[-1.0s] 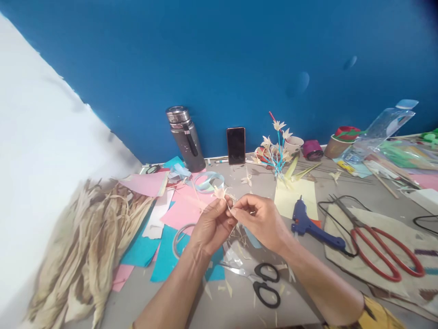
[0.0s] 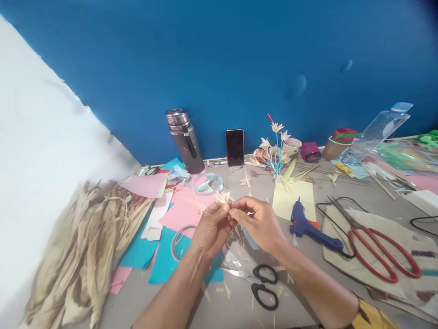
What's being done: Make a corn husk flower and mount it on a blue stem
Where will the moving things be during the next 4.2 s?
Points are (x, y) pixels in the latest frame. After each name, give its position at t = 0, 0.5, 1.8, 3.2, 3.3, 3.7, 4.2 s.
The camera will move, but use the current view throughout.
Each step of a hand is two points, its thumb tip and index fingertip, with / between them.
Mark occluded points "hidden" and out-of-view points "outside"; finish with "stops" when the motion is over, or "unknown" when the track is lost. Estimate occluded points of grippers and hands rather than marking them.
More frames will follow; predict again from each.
corn husk flower: (224, 198) (232, 195) (233, 208) (239, 206) (241, 206) (243, 205) (237, 201)
left hand: (231, 205)/(229, 207) (239, 212)/(234, 207) (239, 213)/(236, 214) (234, 210)/(235, 211) (235, 211)/(236, 212) (235, 210)/(240, 215) (238, 212)/(239, 215)
right hand: (233, 212)/(232, 215) (240, 206)/(239, 210) (241, 215)/(231, 207) (238, 212)/(238, 214) (239, 210)/(240, 214) (240, 208)/(243, 214) (238, 208)/(239, 212)

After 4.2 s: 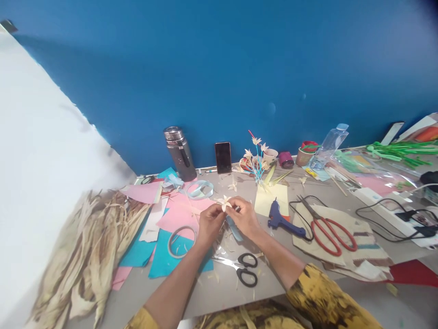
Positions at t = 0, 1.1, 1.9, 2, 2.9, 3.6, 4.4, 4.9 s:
corn husk flower: (224, 203) (224, 198) (252, 173) (249, 175) (239, 183) (235, 192) stops
left hand: (226, 211)/(227, 215) (227, 210)/(226, 213) (222, 186)/(227, 187) (226, 183)/(232, 182) (232, 185)/(228, 186) (230, 189)/(228, 193) (235, 192)/(232, 196) (236, 192)/(234, 194)
right hand: (225, 208)/(226, 211) (224, 206)/(224, 209) (251, 190)/(250, 186) (250, 192)/(249, 189) (244, 190)/(240, 185) (237, 196)/(236, 199) stops

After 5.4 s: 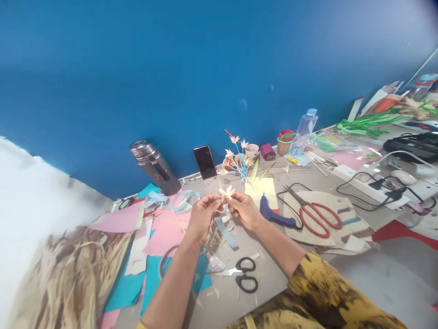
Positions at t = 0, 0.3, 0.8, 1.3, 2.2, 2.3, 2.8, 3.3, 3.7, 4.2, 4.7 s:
corn husk flower: (227, 194) (224, 197) (221, 202) stops
left hand: (223, 201)/(220, 201) (225, 205)/(222, 202) (222, 207)/(222, 208) (221, 210)/(221, 211) (221, 209)/(221, 212) (222, 209)/(220, 211) (220, 211)/(221, 211) (220, 211)/(222, 213) (221, 212)/(223, 216) (225, 211)/(226, 213) (226, 214)/(226, 215)
right hand: (226, 199)/(226, 202) (224, 202)/(225, 206) (222, 208)/(225, 205) (224, 212)/(224, 211) (224, 212)/(223, 213) (224, 211)/(224, 214) (230, 203)/(225, 200) (228, 204)/(224, 204) (227, 207)/(223, 209) (229, 203)/(226, 206) (228, 205)/(225, 209)

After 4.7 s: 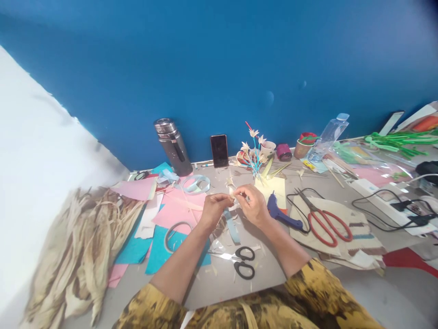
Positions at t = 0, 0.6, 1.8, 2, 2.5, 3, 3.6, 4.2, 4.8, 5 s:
corn husk flower: (232, 193) (231, 190) (232, 190) (231, 190) (228, 187) (229, 188) (224, 188) stops
left hand: (234, 202)/(234, 203) (235, 199)/(232, 202) (233, 199)/(231, 201) (234, 198)/(232, 201) (231, 194)/(229, 196) (229, 195)/(228, 195) (229, 195)/(225, 196) (227, 192)/(225, 196) (231, 193)/(227, 195) (231, 194)/(226, 196)
right hand: (237, 194)/(234, 198) (241, 191)/(236, 192) (240, 193)/(236, 190) (239, 194)/(235, 191) (243, 190)/(240, 188) (238, 194)/(234, 193) (234, 197)/(230, 196) (231, 198)/(231, 203) stops

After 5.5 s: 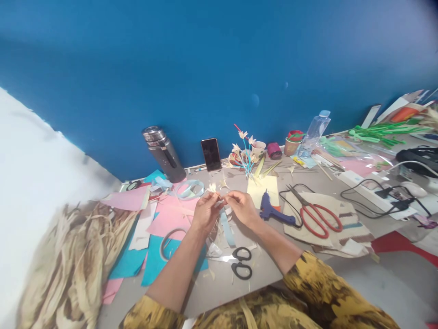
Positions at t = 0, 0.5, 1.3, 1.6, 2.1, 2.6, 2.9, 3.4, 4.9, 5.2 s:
corn husk flower: (212, 189) (217, 192) (230, 182) (223, 185) (225, 183) (209, 200) (210, 199) (211, 199) (229, 208) (232, 221)
left hand: (220, 194)/(218, 198) (224, 196)/(220, 203) (199, 194)/(198, 193) (208, 197)/(207, 204) (206, 199)/(208, 205) (216, 205)/(215, 210) (216, 206)/(213, 209) (219, 207)/(217, 207) (186, 224)/(192, 225) (209, 246)/(215, 250)
right hand: (226, 199)/(223, 205) (224, 201)/(223, 206) (236, 190)/(234, 192) (232, 190)/(230, 195) (233, 190)/(232, 195) (223, 207)/(221, 210) (222, 209)/(221, 213) (222, 208)/(221, 212) (240, 209)/(239, 212) (247, 223)/(247, 229)

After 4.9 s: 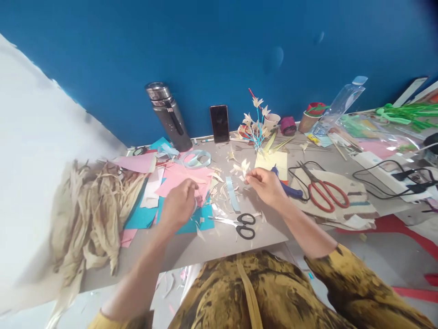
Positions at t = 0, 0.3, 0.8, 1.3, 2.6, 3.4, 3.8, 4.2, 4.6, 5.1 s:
corn husk flower: (242, 169) (244, 182) (250, 188) (249, 178) (241, 189) (241, 189) (241, 189) hidden hidden hidden
thin white tape roll: (181, 206) (181, 206) (181, 206) (181, 206) (186, 189) (218, 201) (219, 201) (228, 196) (230, 190) (220, 197)
left hand: (193, 187)/(198, 190) (214, 209)/(219, 213) (206, 208)/(210, 213) (205, 210)/(212, 216) (184, 205)/(188, 205) (213, 206)/(204, 182) (226, 205)/(218, 181) (215, 186)/(219, 181) (213, 195)/(212, 180) (218, 206)/(214, 199)
right hand: (248, 178)/(246, 182) (253, 192)/(253, 197) (255, 197)/(253, 202) (249, 192)/(250, 198) (259, 198)/(253, 198) (225, 213)/(225, 219) (227, 215)/(223, 219) (243, 189)/(240, 199) (242, 181)/(244, 183) (224, 198)/(219, 201)

